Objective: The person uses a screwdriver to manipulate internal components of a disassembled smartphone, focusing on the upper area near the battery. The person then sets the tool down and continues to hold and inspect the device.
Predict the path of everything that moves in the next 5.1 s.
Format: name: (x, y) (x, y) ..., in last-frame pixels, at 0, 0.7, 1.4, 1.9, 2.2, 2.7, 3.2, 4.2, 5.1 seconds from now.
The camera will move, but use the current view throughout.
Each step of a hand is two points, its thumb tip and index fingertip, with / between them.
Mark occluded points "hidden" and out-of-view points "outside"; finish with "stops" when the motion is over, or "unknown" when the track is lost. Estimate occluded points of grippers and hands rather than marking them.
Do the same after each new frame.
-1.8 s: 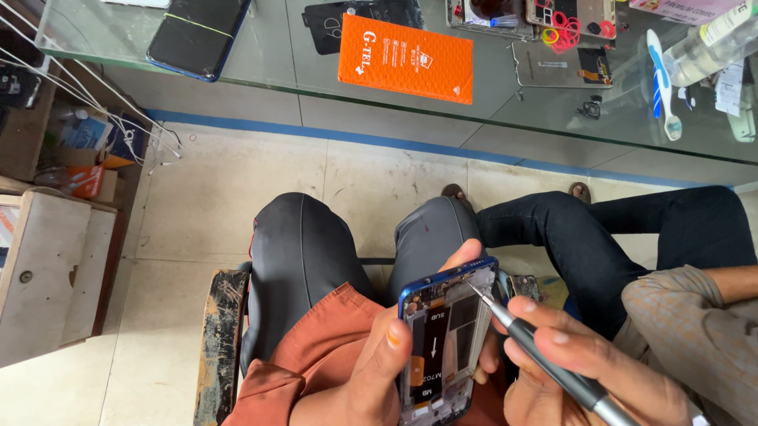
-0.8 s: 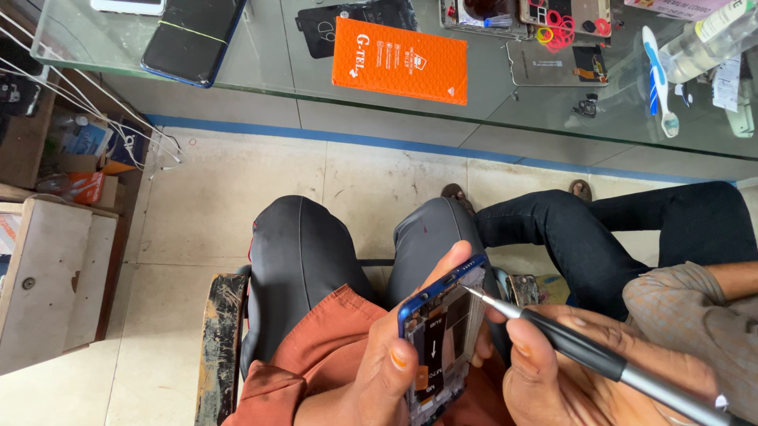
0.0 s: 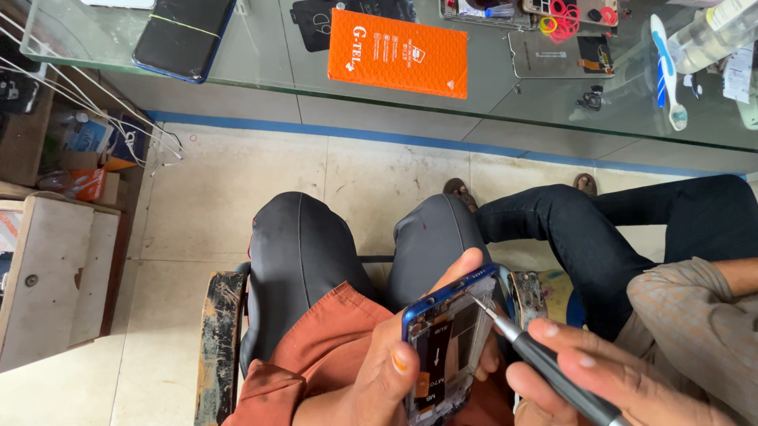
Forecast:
disassembled blue smartphone: (448, 350) (435, 348) (450, 356) (450, 366) (449, 364) (452, 359) (447, 357) (455, 384) (458, 379)
black and silver precision screwdriver: (563, 381) (593, 359) (554, 386) (557, 390) (560, 388) (537, 376) (568, 384) (623, 397) (617, 393)
left hand: (392, 346)/(467, 257) (375, 323)/(461, 252) (416, 319)/(477, 276) (390, 363)/(468, 276) (391, 357)/(469, 273) (393, 355)/(479, 271) (392, 342)/(467, 266) (378, 320)/(494, 311) (384, 313)/(496, 301)
right hand: (598, 360)/(563, 331) (588, 334)/(566, 305) (609, 380)/(555, 349) (603, 382)/(555, 357) (607, 379)/(559, 355) (618, 401)/(568, 364) (604, 330)/(543, 328) (653, 363)/(583, 359) (650, 363)/(586, 343)

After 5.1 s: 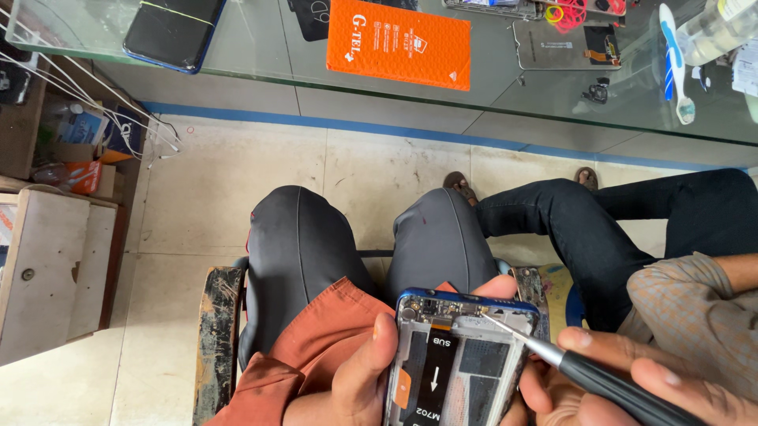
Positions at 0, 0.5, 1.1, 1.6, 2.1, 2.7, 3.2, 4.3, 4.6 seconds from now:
disassembled blue smartphone: (454, 373) (455, 370) (455, 369) (453, 354) (451, 350) (452, 351) (449, 337) stops
black and silver precision screwdriver: (616, 388) (616, 385) (616, 387) (581, 368) (605, 359) (705, 375) (544, 344) (493, 367) (497, 381)
left hand: (378, 304)/(494, 293) (383, 308)/(499, 292) (383, 309)/(494, 290) (388, 301)/(483, 266) (392, 308)/(478, 254) (388, 278)/(493, 257) (401, 297)/(475, 250) (396, 303)/(474, 252) (396, 304)/(477, 252)
right hand: (650, 359)/(586, 338) (639, 358)/(582, 342) (646, 363)/(584, 343) (627, 375)/(571, 339) (609, 321)/(559, 318) (555, 344)/(539, 307) (474, 303)/(494, 275) (457, 319)/(463, 276) (452, 330)/(458, 286)

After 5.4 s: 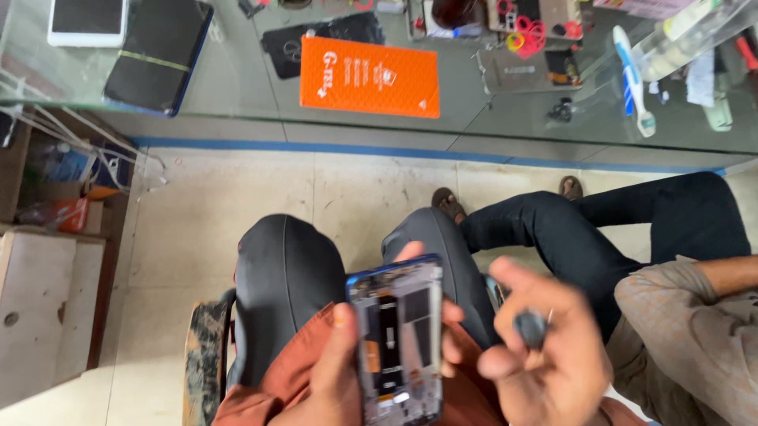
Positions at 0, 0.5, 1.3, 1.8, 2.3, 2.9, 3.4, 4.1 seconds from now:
disassembled blue smartphone: (398, 346) (371, 331) (370, 329) (376, 334) (401, 313) (407, 321) (413, 329) (409, 337)
black and silver precision screwdriver: (531, 329) (539, 93) (487, 84) (486, 91) (482, 95) stops
left hand: (345, 300)/(415, 255) (299, 296)/(372, 245) (317, 291)/(376, 237) (311, 283)/(387, 239) (333, 256)/(403, 217) (343, 261)/(410, 223) (352, 263)/(421, 236) (345, 268)/(419, 244)
right hand: (481, 327)/(508, 270) (521, 95)/(529, 88) (474, 90)/(473, 78) (476, 98)/(483, 70) (442, 395)/(456, 371) (412, 363)/(414, 353) (426, 349)/(442, 339) (473, 350)/(486, 347)

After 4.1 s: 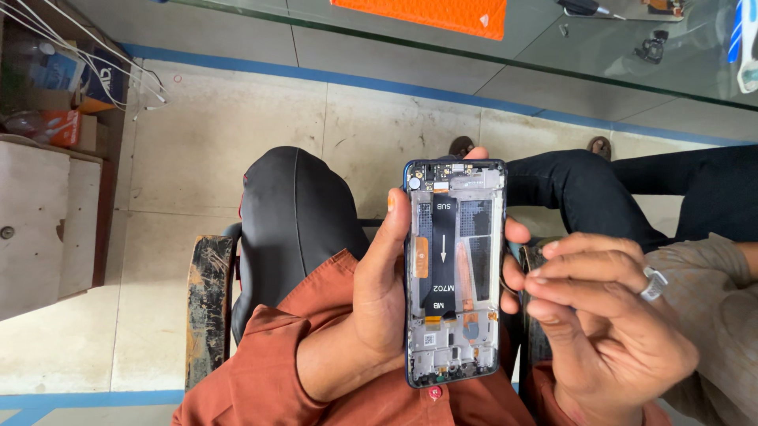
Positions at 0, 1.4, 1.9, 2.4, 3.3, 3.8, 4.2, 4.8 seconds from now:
disassembled blue smartphone: (454, 271) (488, 328) (494, 333) (514, 315) (503, 317) (500, 315) (501, 310) (501, 297)
left hand: (386, 187)/(474, 169) (417, 282)/(533, 281) (419, 291)/(533, 300) (440, 368)/(522, 274) (497, 402)/(464, 271) (502, 393)/(474, 276) (508, 394)/(481, 289) (503, 398)/(473, 281)
right hand: (528, 290)/(540, 289) (527, 328)/(559, 281) (532, 347)/(553, 303) (525, 334)/(540, 308) (527, 363)/(520, 348) (539, 352)/(531, 293) (531, 364)/(537, 260) (526, 359)/(545, 266)

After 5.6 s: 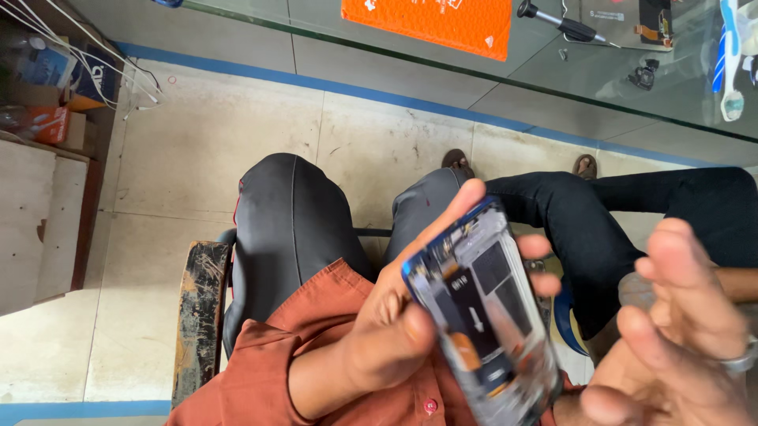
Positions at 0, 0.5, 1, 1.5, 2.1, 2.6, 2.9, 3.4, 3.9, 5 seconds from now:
disassembled blue smartphone: (488, 317) (474, 330) (480, 333) (479, 333) (468, 325) (465, 318) (448, 295) (450, 294) (454, 295) (460, 294)
left hand: (414, 323)/(475, 197) (411, 260)/(512, 235) (420, 265)/(513, 239) (424, 264)/(514, 243) (420, 250)/(506, 231) (426, 241)/(505, 235) (391, 215)/(473, 202) (394, 217)/(470, 211) (398, 215)/(476, 212) (405, 213)/(486, 226)
right hand: (571, 373)/(611, 315) (494, 308)/(517, 270) (504, 297)/(508, 274) (502, 300)/(508, 267) (473, 307)/(482, 283) (441, 306)/(467, 282) (464, 343)/(482, 312) (459, 333)/(472, 317) (472, 313)/(485, 301) (478, 317)/(489, 307)

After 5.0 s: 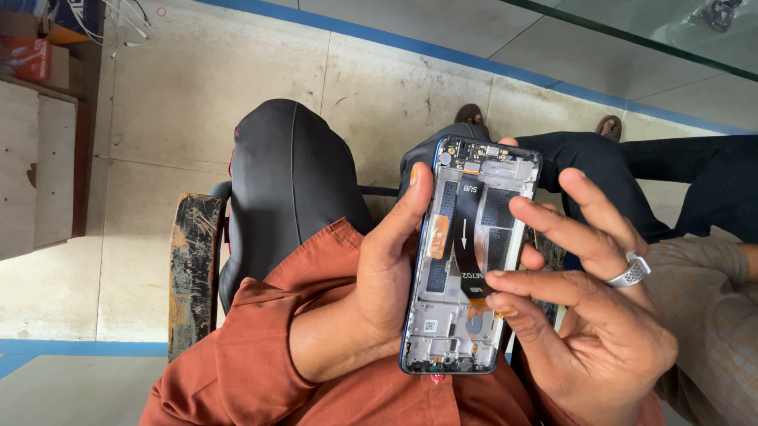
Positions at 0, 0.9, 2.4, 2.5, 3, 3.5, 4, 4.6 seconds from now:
disassembled blue smartphone: (469, 256) (463, 256) (458, 256) (462, 256) (460, 256) (453, 248) (453, 249) (457, 255)
left hand: (413, 164)/(504, 182) (403, 161)/(498, 162) (392, 166)/(496, 149) (393, 166)/(496, 150) (395, 166)/(490, 154) (382, 172)/(475, 140) (382, 184)/(469, 139) (388, 183)/(479, 143)
right hand: (489, 281)/(502, 271) (513, 275)/(537, 259) (508, 307)/(536, 268) (501, 290)/(529, 260) (501, 289)/(531, 255) (498, 279)/(540, 250) (491, 278)/(519, 272) (499, 287)/(510, 274)

